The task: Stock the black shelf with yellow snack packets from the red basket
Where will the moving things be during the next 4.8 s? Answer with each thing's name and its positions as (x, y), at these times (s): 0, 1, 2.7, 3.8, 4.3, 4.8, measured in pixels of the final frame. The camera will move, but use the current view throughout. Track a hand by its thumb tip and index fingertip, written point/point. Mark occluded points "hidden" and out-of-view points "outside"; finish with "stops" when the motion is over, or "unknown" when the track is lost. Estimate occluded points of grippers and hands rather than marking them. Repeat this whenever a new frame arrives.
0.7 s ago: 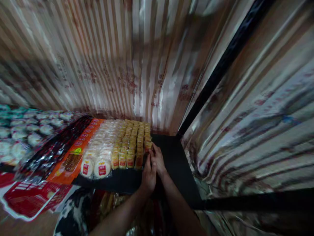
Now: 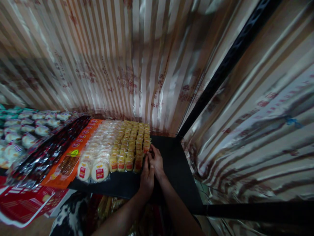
yellow snack packet: hidden hidden hidden (131, 210) (151, 180) (149, 156)
left hand: (152, 165)/(147, 156) (150, 163)/(148, 155) (115, 217)/(116, 207) (124, 224)/(126, 215) (146, 201)/(147, 186) (150, 175)/(150, 166)
right hand: (148, 152)/(150, 145) (149, 150)/(149, 143) (120, 222)/(117, 212) (132, 216)/(131, 201) (153, 185)/(153, 174) (150, 159)/(151, 152)

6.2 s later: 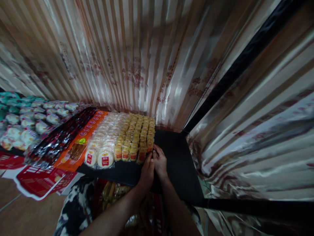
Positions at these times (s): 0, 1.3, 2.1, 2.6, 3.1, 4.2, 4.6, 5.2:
yellow snack packet: hidden hidden (120, 224) (122, 223) (126, 235) (154, 160) (150, 152) (150, 152)

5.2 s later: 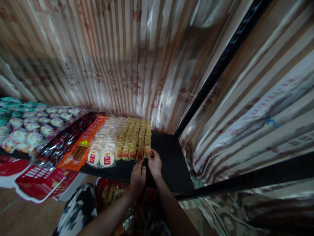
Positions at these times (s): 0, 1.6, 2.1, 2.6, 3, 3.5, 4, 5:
yellow snack packet: hidden hidden hidden hidden (138, 195) (149, 164) (147, 154) (147, 154)

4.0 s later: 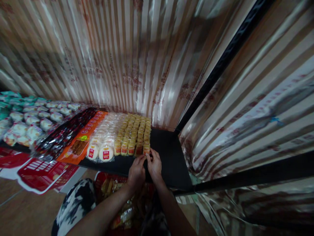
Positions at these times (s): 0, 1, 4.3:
right hand: (148, 153)/(149, 149) (149, 152)/(148, 149) (154, 129)/(149, 126)

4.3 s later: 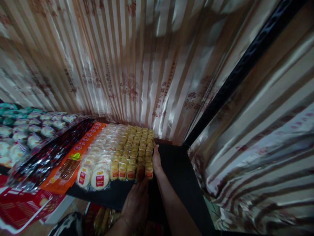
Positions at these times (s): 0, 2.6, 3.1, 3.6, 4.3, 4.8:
left hand: (144, 196)/(149, 183) outside unknown
right hand: (157, 145)/(151, 141) outside outside outside outside outside

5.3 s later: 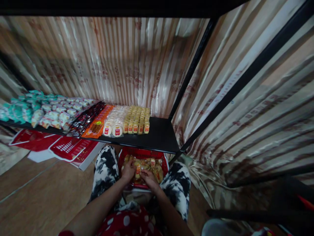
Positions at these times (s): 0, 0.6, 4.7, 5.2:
yellow snack packet: (138, 169) (151, 153) (152, 113) (152, 113)
left hand: (134, 167)/(135, 162) (147, 147)/(148, 142) (136, 168)/(134, 167) (138, 163)/(136, 157)
right hand: (139, 173)/(139, 172) (151, 152)/(149, 152) unknown

